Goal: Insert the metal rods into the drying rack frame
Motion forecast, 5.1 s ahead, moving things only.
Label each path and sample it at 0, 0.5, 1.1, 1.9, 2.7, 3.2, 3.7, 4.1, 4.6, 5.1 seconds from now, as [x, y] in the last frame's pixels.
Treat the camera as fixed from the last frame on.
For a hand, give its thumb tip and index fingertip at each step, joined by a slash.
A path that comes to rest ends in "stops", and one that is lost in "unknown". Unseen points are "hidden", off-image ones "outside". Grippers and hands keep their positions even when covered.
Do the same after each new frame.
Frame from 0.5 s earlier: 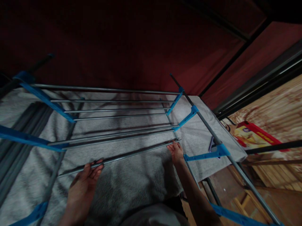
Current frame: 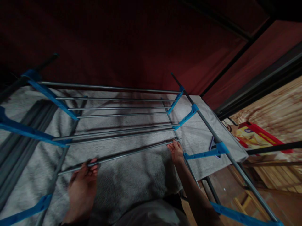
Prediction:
gray metal rod: [130, 153] [129, 154] [132, 153] [134, 154] [131, 155] [130, 155] [129, 155] [124, 155] stops

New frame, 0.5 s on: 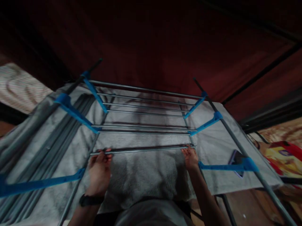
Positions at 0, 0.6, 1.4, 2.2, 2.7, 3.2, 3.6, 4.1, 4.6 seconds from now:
left hand: [106, 152]/[103, 154] [114, 149]/[113, 154] [118, 153]/[113, 156] [114, 152]/[113, 156] [113, 152]/[111, 156] [111, 151]/[108, 158] [119, 149]/[113, 155] stops

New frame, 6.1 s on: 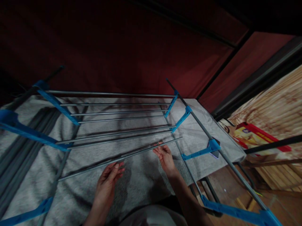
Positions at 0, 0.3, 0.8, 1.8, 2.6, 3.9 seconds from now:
gray metal rod: [131, 155] [130, 157] [125, 155] [128, 148] [123, 145] [120, 127]
left hand: [120, 166]/[116, 165] [113, 165]/[107, 169] [104, 168]/[99, 170] [108, 162]/[107, 160] [105, 151]/[103, 154] [42, 127]/[31, 130]
right hand: [159, 147]/[161, 147] [161, 145]/[162, 146] [169, 135]/[169, 136] [170, 124]/[171, 125] [171, 124]/[172, 125] [174, 123]/[174, 121]

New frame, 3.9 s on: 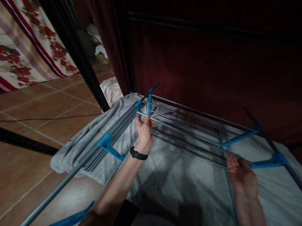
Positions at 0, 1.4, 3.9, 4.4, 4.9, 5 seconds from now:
gray metal rod: [181, 132] [180, 139] [174, 161] [173, 160] [175, 159] [175, 159]
right hand: [239, 160]/[241, 158] [246, 159]/[246, 160] [234, 188]/[235, 188] unknown

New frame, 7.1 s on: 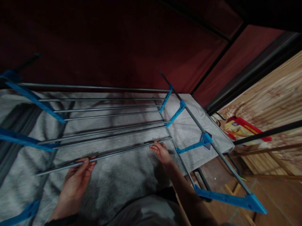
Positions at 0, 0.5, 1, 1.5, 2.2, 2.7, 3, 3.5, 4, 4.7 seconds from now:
gray metal rod: [117, 153] [118, 152] [117, 152] [119, 151] [120, 151] [119, 150] [120, 150] [126, 150] [126, 153] [122, 153]
left hand: [91, 159]/[85, 161] [92, 158]/[85, 161] [92, 157]/[86, 160] [90, 158]/[85, 162] [88, 157]/[83, 163] [89, 157]/[84, 163] [98, 156]/[91, 159] [115, 159]/[114, 161] [118, 160]/[125, 154] [109, 162]/[118, 153]
right hand: [155, 143]/[156, 142] [156, 144]/[158, 143] [155, 142]/[157, 142] [158, 140]/[157, 143] [163, 138]/[161, 139] [160, 139]/[162, 142] [156, 140]/[158, 142] [152, 143]/[155, 145] [152, 144]/[153, 144] [164, 137]/[162, 138]

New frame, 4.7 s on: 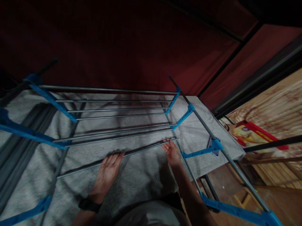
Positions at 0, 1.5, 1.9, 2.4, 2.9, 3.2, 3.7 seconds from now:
right hand: [170, 140]/[168, 141] [167, 142]/[169, 142] [170, 139]/[168, 142] [166, 141]/[169, 144] [164, 143]/[168, 145] [169, 140]/[168, 143] [165, 143]/[168, 144]

